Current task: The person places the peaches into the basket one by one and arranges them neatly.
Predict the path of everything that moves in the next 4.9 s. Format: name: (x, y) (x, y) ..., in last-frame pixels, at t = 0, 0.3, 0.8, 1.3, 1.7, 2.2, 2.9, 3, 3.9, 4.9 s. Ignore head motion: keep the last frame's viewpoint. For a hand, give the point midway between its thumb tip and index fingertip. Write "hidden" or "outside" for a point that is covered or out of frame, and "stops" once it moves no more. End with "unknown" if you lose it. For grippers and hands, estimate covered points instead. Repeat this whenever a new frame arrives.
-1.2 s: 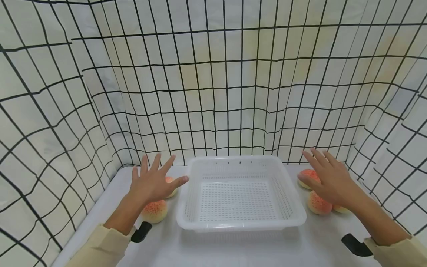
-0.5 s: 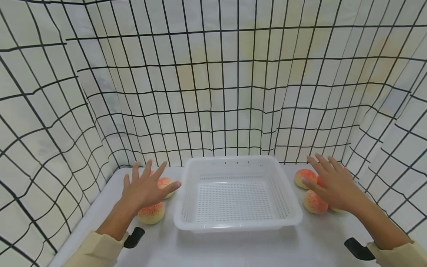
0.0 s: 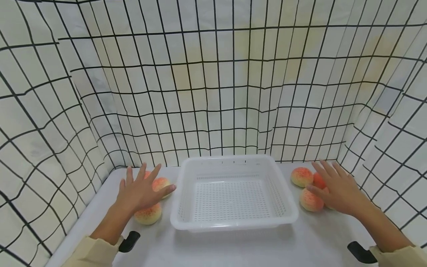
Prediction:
pink and yellow peach: (312, 200) (312, 200) (312, 200) (311, 199) (310, 198) (309, 197) (308, 192) (308, 192) (304, 184) (292, 180)
left hand: (160, 175) (163, 175) (171, 180) (172, 191) stops
right hand: (300, 174) (302, 183) (298, 194) (301, 199) (300, 200) (298, 198) (298, 192) (298, 191) (294, 184) (281, 179)

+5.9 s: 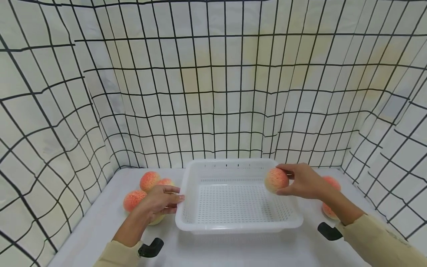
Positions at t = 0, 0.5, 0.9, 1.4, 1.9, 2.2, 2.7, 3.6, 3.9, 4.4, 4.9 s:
pink and yellow peach: (276, 181) (270, 179) (264, 179) (256, 177) (249, 175) (243, 175) (237, 175) (227, 175) (224, 175) (220, 175) (217, 174)
right hand: (266, 180) (260, 179) (253, 179) (245, 178) (238, 177) (233, 177) (227, 177) (216, 176) (213, 176) (210, 176) (206, 176)

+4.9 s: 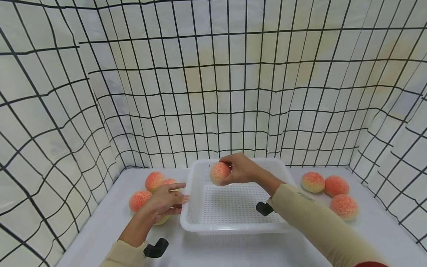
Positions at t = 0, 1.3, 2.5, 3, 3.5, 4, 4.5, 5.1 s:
pink and yellow peach: (221, 174) (214, 173) (211, 177) (211, 179) (210, 182) (210, 184) (211, 186) (210, 190)
right hand: (210, 176) (205, 175) (202, 179) (202, 181) (201, 184) stops

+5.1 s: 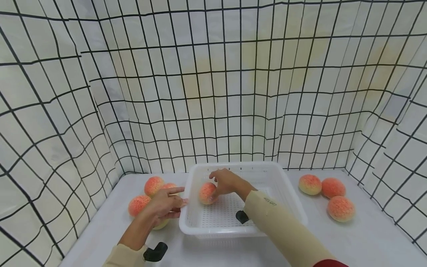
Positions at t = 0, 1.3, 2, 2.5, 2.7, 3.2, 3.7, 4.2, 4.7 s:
pink and yellow peach: (341, 208) (341, 208) (341, 208) (342, 207) (342, 207) (341, 205) (335, 199) (325, 193) (312, 187)
right hand: (202, 188) (288, 164) (330, 195) (329, 201) (328, 202) (327, 200) (320, 195) (309, 188) (297, 184)

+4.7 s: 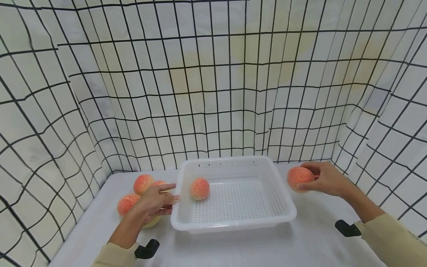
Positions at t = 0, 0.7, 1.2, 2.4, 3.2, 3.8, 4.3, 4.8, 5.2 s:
pink and yellow peach: (301, 179) (284, 173) (273, 172) (249, 172) (236, 172) (229, 175) (223, 176) (221, 178) (220, 180)
right hand: (287, 177) (271, 172) (260, 171) (237, 172) (224, 174) (217, 177) (211, 179) (209, 181) (208, 182)

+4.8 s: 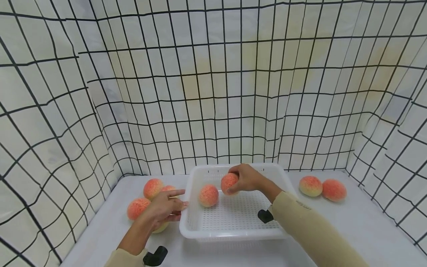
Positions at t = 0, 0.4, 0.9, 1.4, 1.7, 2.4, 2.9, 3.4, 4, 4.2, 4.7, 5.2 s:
right hand: (218, 186) (217, 188) (216, 190) (217, 191) (217, 192) (221, 185) (248, 167) (291, 160) (322, 182) (318, 185) (321, 184) (323, 183)

